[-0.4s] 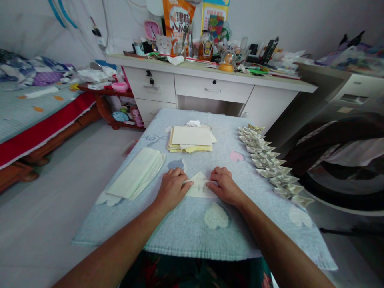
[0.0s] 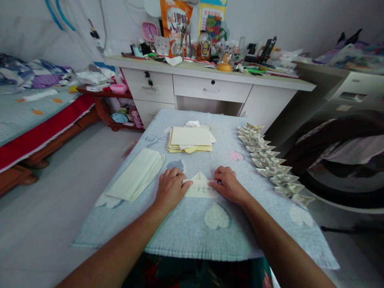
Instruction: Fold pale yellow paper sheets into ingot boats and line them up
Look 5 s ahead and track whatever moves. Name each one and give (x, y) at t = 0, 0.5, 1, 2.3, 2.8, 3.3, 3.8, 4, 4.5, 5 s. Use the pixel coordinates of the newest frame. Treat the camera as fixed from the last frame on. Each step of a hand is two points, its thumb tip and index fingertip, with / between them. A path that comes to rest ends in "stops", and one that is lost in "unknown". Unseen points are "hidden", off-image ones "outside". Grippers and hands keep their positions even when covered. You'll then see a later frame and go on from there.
folded pale yellow paper sheet: (200, 187) (201, 187) (199, 185) (200, 187) (195, 187) (194, 184) (205, 168) (205, 169) (202, 182) (201, 181)
left hand: (191, 182)/(184, 184) (193, 188)/(199, 187) (190, 195)/(196, 189) (176, 197)/(186, 188) (179, 197)/(186, 189) (169, 193)/(178, 173) (201, 177)/(199, 166) (200, 173)/(199, 166) (195, 183)/(200, 168) (190, 180)/(198, 178)
right hand: (210, 183)/(214, 186) (212, 183)/(213, 181) (209, 194)/(199, 186) (236, 194)/(223, 189) (192, 205)/(194, 186) (201, 192)/(200, 193) (210, 170)/(210, 169) (210, 172)/(209, 170) (210, 176)/(211, 164) (213, 181)/(207, 178)

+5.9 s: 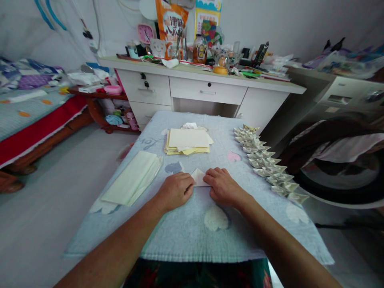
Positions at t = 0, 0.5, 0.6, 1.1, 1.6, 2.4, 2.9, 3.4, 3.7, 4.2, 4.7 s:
left hand: (192, 186)/(193, 189) (191, 184)/(192, 186) (191, 184)/(191, 186) (190, 180)/(188, 184) (190, 180)/(186, 183) (188, 180)/(184, 183) (185, 181)/(181, 183) (185, 181)/(182, 183) (186, 180)/(192, 175) (195, 182)/(193, 185) (195, 182)/(191, 184)
right hand: (212, 188)/(205, 185) (211, 181)/(209, 182) (212, 181)/(211, 182) (211, 177)/(213, 179) (213, 176)/(214, 178) (214, 175)/(214, 178) (213, 176)/(214, 178) (213, 176)/(215, 179) (213, 176)/(211, 174) (202, 178)/(206, 180) (199, 180)/(206, 178)

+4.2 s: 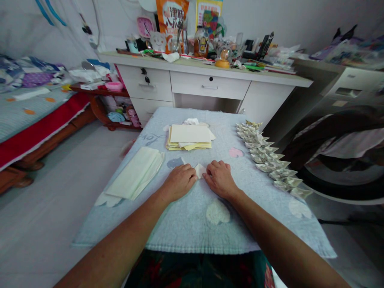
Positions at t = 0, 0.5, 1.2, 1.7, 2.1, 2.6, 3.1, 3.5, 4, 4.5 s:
left hand: (196, 177)/(195, 181) (197, 177)/(193, 179) (193, 178)/(190, 176) (184, 179)/(188, 176) (183, 180)/(187, 177) (190, 175)/(194, 175) (194, 182)/(196, 173) (194, 174)/(189, 155) (202, 178)/(194, 166) (204, 183)/(202, 170)
right hand: (204, 174)/(208, 175) (201, 175)/(207, 174) (199, 176)/(208, 172) (214, 173)/(219, 170) (221, 172)/(222, 168) (207, 176)/(202, 174) (203, 176)/(201, 174) (206, 170)/(204, 174) (207, 174)/(206, 176) (204, 177)/(207, 172)

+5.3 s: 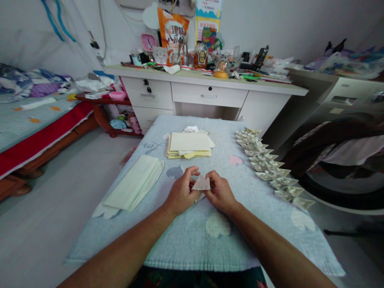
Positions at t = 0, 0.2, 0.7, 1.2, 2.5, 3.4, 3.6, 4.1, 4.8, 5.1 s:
left hand: (198, 189)/(199, 171) (199, 191)/(203, 172) (201, 190)/(203, 175) (198, 177)/(203, 179) (199, 179)/(198, 185) (191, 171)/(196, 173) (202, 183)/(200, 177) (204, 191)/(203, 186) (202, 187)/(199, 174) (201, 184)/(197, 177)
right hand: (207, 191)/(206, 184) (206, 189)/(207, 181) (205, 189)/(205, 182) (206, 188)/(199, 183) (208, 192)/(207, 190) (205, 182)/(208, 186) (207, 179)/(210, 183) (206, 181)/(207, 182) (208, 187)/(202, 184) (206, 189)/(202, 189)

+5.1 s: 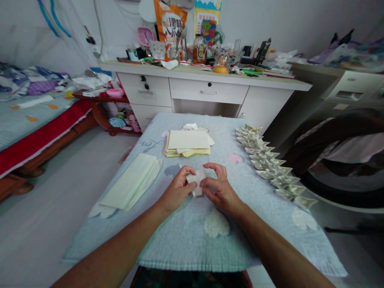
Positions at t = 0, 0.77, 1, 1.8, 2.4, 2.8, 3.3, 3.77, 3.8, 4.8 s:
left hand: (199, 183)/(195, 176) (200, 187)/(197, 182) (199, 187)/(200, 185) (199, 185)/(198, 182) (196, 184)/(197, 179) (197, 184)/(197, 178) (198, 185)/(197, 177) (195, 182)/(196, 173) (195, 181)/(196, 173) (198, 184)/(201, 176)
right hand: (205, 188)/(200, 188) (207, 186)/(201, 187) (206, 187)/(199, 187) (206, 186)/(197, 187) (204, 186)/(196, 187) (204, 185)/(194, 179) (203, 186)/(196, 186) (202, 185)/(197, 183) (202, 186)/(196, 184) (206, 179)/(201, 180)

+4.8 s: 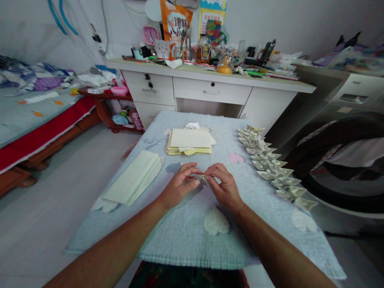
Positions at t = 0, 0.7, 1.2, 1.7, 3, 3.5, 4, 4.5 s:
folded pale yellow paper sheet: (201, 178) (197, 189) (198, 189) (198, 190) (196, 187) (199, 187) (197, 187) (198, 191)
left hand: (199, 182)/(203, 175) (200, 179)/(198, 180) (201, 179)/(198, 180) (200, 179)/(199, 180) (196, 183)/(195, 182) (197, 182)/(198, 184) stops
right hand: (207, 177)/(202, 178) (201, 184)/(202, 185) (203, 181)/(205, 184) (204, 182)/(205, 183) (200, 186)/(200, 187) (205, 180)/(204, 180) (201, 181)/(204, 186) (199, 184)/(203, 189)

